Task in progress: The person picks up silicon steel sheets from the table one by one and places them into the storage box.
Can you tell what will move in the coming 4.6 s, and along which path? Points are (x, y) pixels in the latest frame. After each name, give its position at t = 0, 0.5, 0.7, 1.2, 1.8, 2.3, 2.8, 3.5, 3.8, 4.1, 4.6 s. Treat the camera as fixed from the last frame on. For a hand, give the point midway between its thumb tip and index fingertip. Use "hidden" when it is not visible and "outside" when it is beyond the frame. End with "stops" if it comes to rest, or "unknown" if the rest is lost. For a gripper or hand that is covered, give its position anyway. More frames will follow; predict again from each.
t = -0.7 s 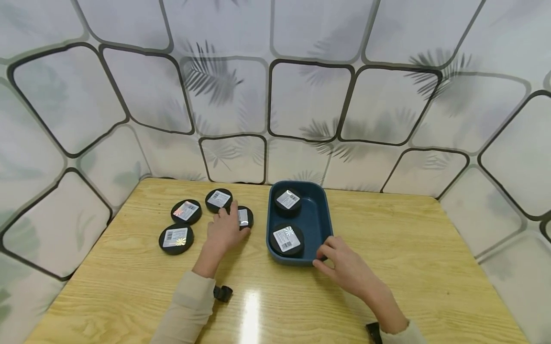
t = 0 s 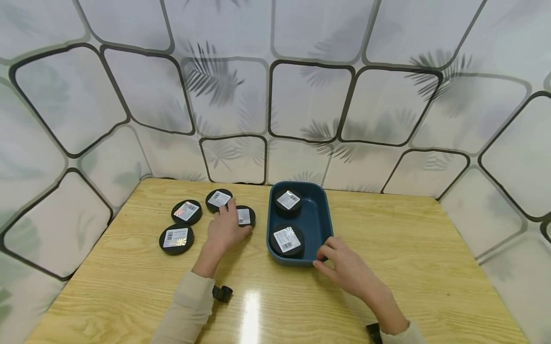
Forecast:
black round disc with white label: (243, 217) (244, 207) (244, 203) (250, 194) (273, 189) (285, 192) stops
left hand: (242, 212) (243, 204) (243, 201) (250, 192) (273, 187) (285, 190) (290, 193) (289, 194) (290, 194) (285, 194) (263, 197)

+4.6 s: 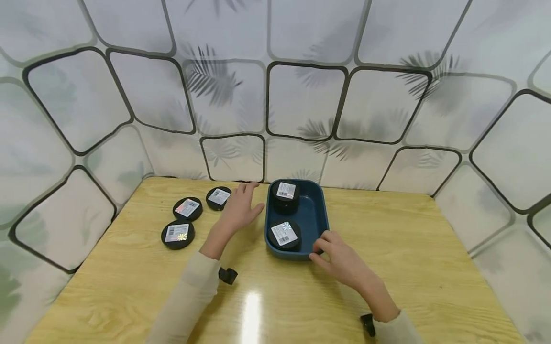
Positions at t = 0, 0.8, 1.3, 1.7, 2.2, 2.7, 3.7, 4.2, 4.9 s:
left hand: (261, 193) (247, 207) (241, 207) (239, 207) (235, 206) (231, 205) (213, 204) (177, 219) (178, 228)

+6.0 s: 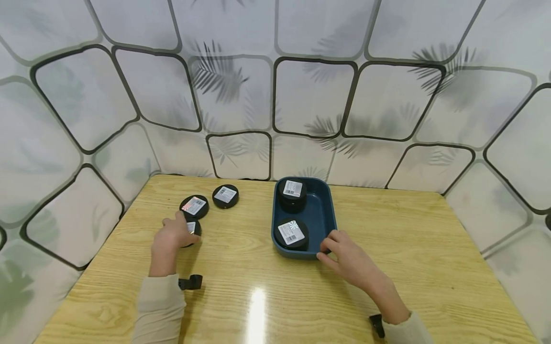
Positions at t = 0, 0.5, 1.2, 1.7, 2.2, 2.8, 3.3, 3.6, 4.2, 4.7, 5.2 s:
black round disc with white label: (186, 231) (186, 231) (188, 230) (193, 221) (203, 210) (217, 204) (231, 204) (240, 206) (254, 210) (275, 211) (295, 209)
left hand: (189, 226) (189, 226) (190, 225) (195, 218) (205, 208) (219, 203) (234, 204) (243, 205) (256, 210) (277, 211) (298, 208)

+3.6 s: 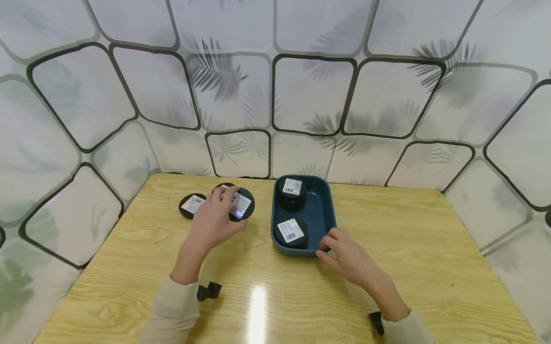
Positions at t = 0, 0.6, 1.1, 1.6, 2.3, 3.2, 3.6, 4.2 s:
black round disc with white label: (238, 204) (253, 208) (274, 209) (294, 207) (310, 208) (314, 210) (316, 215) (314, 217)
left hand: (242, 204) (255, 209) (277, 209) (297, 206) (313, 206) (318, 208) (321, 214) (319, 216)

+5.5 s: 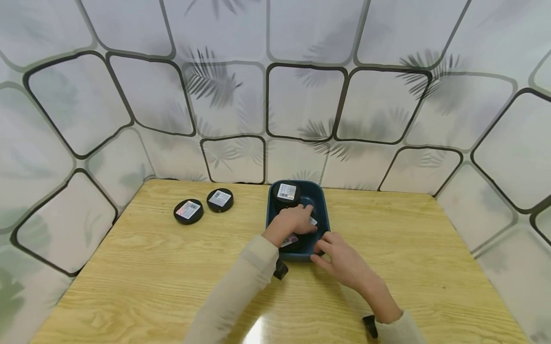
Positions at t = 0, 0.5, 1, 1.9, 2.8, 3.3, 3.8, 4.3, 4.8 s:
left hand: (314, 217) (311, 211) (280, 208) (213, 208) (179, 220) (175, 224) (174, 228) (176, 229) (180, 227)

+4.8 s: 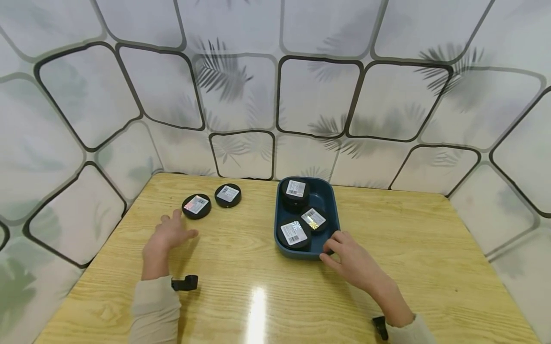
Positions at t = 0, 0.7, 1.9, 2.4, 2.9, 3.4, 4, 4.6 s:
black round disc with white label: (196, 205) (197, 205) (198, 207) (199, 213) (203, 218) (208, 221) (211, 221) (215, 222)
left hand: (188, 222) (193, 202) (195, 205) (196, 219) (200, 226) (207, 224) (215, 221) (219, 220)

